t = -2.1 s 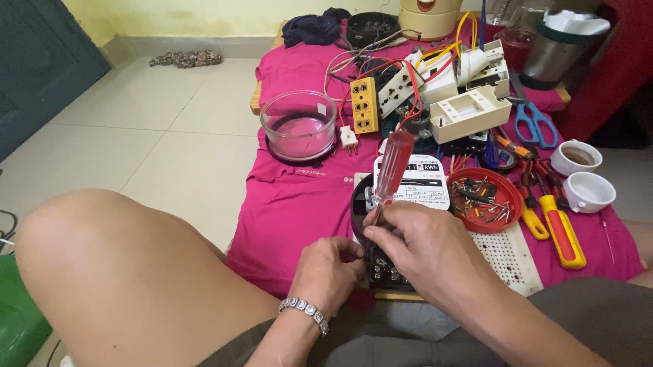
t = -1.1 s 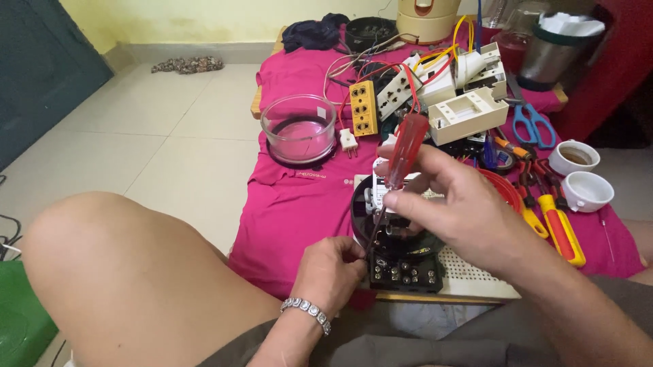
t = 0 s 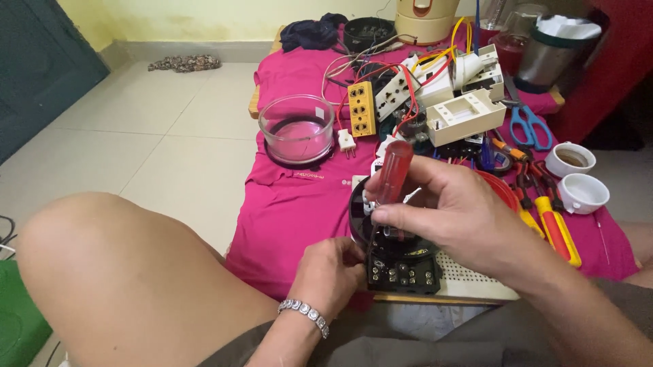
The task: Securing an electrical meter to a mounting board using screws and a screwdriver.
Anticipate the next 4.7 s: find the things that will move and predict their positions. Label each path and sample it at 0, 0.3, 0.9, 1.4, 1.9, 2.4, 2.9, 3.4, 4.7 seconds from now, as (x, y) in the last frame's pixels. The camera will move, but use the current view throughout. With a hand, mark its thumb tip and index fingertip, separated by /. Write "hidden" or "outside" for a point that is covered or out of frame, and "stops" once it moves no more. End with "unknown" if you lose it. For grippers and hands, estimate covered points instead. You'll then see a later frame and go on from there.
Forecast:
red-handled screwdriver: (387, 197) (394, 194) (395, 192) (390, 186) (374, 193) (381, 190) (383, 194) (382, 196) (387, 193)
right hand: (382, 222)/(370, 192) (390, 220)/(372, 187) (380, 214)/(381, 195) (382, 218)/(374, 170) (384, 211)/(368, 182) (372, 211)/(367, 195) (368, 217)/(374, 193) (374, 220)/(365, 187) (371, 215)/(373, 190)

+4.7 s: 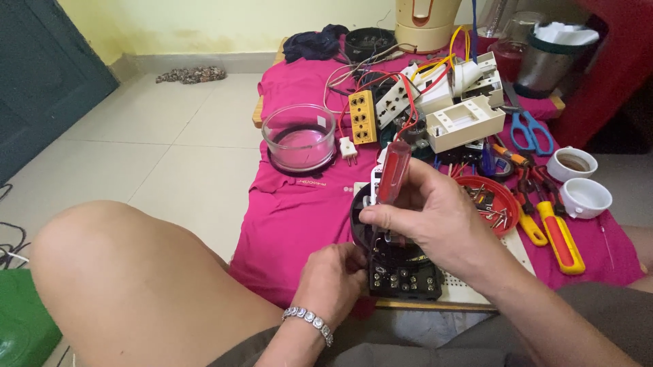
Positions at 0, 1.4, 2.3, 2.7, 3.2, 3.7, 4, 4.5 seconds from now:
red-handled screwdriver: (387, 198) (380, 197) (384, 198) (388, 199) (384, 197) (373, 197) (378, 197) (373, 189)
right hand: (371, 219)/(372, 195) (368, 214)/(370, 196) (380, 213)/(363, 180) (379, 217)/(374, 186) (370, 216)/(373, 188) (371, 218)/(365, 199) (377, 218)/(355, 176) (365, 207)/(362, 183)

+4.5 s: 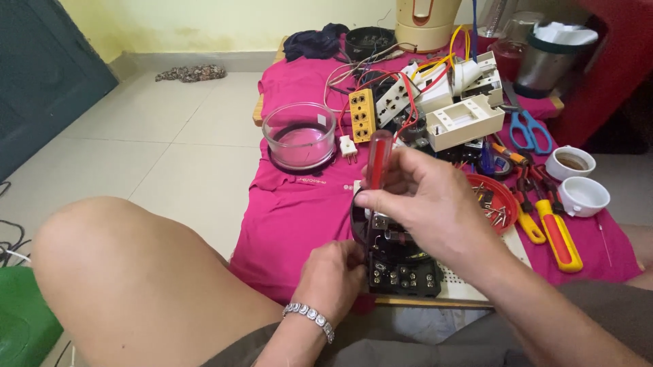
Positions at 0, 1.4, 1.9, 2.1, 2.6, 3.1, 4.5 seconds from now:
red-handled screwdriver: (373, 187) (375, 187) (366, 188) (372, 188) (370, 192) (369, 182) (460, 174)
right hand: (366, 204)/(363, 180) (353, 116)/(328, 139) (347, 158)/(329, 152) (333, 150)/(311, 154) (335, 143)/(315, 125) (330, 127)/(310, 144) (497, 52)/(469, 63)

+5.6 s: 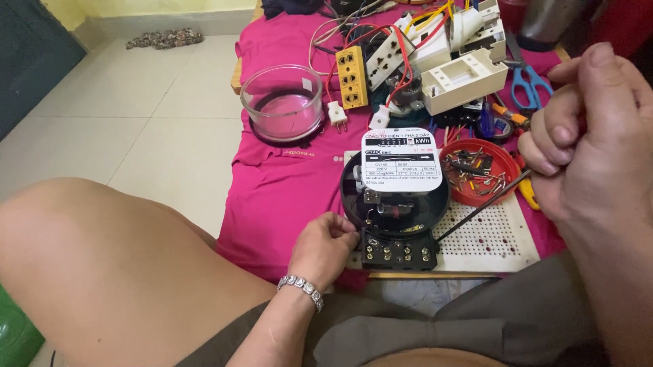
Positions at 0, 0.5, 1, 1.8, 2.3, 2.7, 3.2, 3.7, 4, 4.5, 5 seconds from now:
red-handled screwdriver: (533, 169) (487, 163) (473, 171) (495, 162) (472, 160) (472, 164) (469, 162) (465, 161) (465, 164) (473, 154) (468, 161)
right hand: (607, 51)/(561, 77) (517, 71)/(467, 78) (498, 79)/(479, 103) (524, 68)/(501, 101) (473, 73)/(439, 103) (465, 86)/(439, 104) (468, 91)/(445, 98) (450, 106)/(439, 97) (455, 162)/(432, 135) (457, 162)/(452, 149) (452, 183)/(455, 169)

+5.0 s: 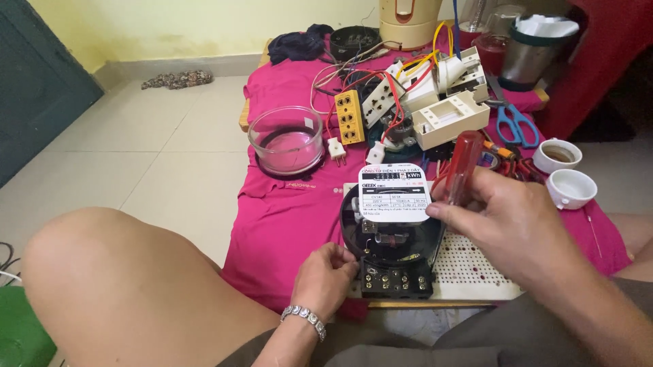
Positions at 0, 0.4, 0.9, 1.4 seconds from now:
red-handled screwdriver: (454, 196) (465, 201) (462, 201) (476, 197)
right hand: (441, 216)/(443, 202) (455, 223)/(448, 211) (445, 220)/(439, 208) (461, 210)/(446, 196)

